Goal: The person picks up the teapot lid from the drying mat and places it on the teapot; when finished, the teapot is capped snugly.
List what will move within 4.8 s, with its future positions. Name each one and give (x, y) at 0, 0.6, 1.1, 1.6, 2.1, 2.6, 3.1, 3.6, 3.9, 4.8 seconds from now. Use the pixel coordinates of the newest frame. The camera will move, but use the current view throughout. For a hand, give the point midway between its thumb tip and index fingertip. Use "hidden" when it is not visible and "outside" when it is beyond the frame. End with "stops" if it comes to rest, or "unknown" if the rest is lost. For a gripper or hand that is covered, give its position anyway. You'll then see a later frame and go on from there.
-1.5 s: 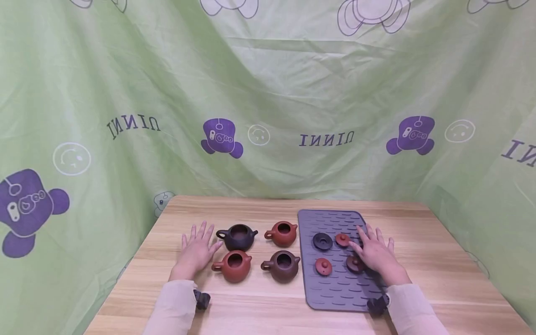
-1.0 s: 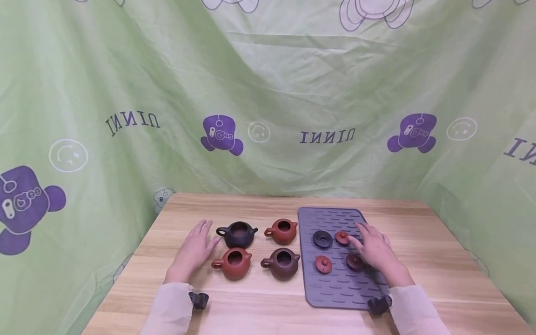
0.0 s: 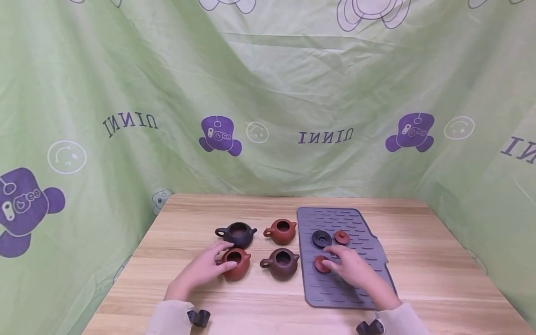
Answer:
red clay teapot lid: (322, 264) (322, 264) (322, 264) (321, 262) (304, 248) (272, 244) (246, 249) (238, 255) (235, 255) (234, 257)
right hand: (324, 258) (320, 266) (323, 266) (323, 262) (305, 248) (271, 243) (246, 249) (236, 255) (233, 255) (232, 258)

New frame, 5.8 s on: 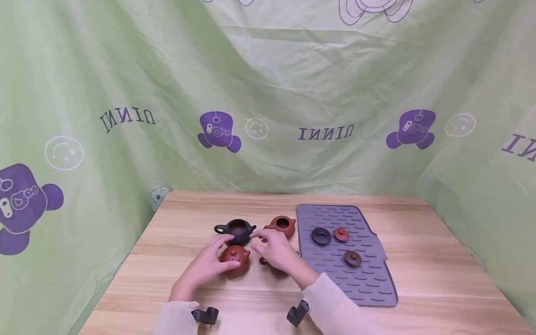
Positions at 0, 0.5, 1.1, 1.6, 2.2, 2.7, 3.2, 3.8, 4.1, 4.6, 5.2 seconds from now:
dark brown teapot lid: (353, 259) (353, 259) hidden hidden (353, 257) (353, 257) (350, 253) (330, 247) (315, 246) (293, 252) (283, 254)
left hand: (237, 251) (259, 253) (274, 257) (282, 259) stops
right hand: (250, 243) (277, 238) (310, 236) (342, 245) (351, 253) (353, 258) (349, 253) (330, 248) (314, 246) (292, 251) (283, 252)

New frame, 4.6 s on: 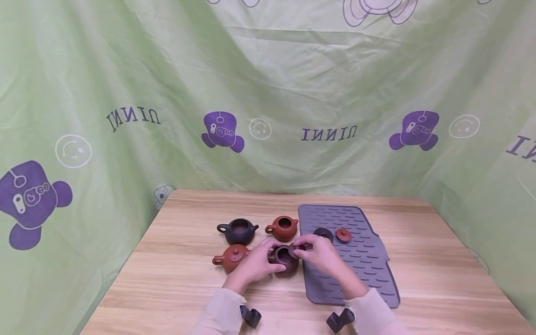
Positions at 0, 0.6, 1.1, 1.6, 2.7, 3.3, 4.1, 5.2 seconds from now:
dark brown teapot lid: (296, 251) (286, 253) stops
left hand: (286, 258) (285, 258) (285, 257) (285, 257) (277, 250) (241, 228) (227, 227) (232, 230)
right hand: (294, 251) (285, 252) (283, 253) (283, 253) (294, 242) (324, 232) stops

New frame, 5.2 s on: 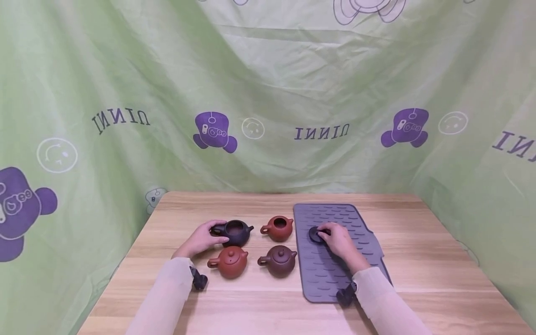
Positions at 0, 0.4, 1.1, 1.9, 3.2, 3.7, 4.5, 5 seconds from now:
black teapot lid: (317, 234) (317, 234) (301, 224) (267, 218) (236, 225) stops
right hand: (319, 233) (319, 233) (304, 222) (267, 216) (237, 224) (234, 226) (233, 227) (242, 218)

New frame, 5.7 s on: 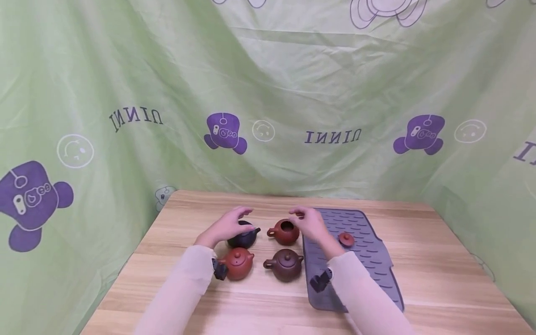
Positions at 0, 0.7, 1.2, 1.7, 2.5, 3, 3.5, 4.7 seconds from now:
small red clay teapot lid: (346, 239) (346, 239) (346, 239) (346, 239) (345, 239) (345, 238) (336, 231) (289, 222)
left hand: (254, 219) (276, 224) (281, 227) stops
right hand: (290, 216) (338, 219) (352, 229) (351, 235) (348, 238) (347, 238) (338, 232) (291, 222)

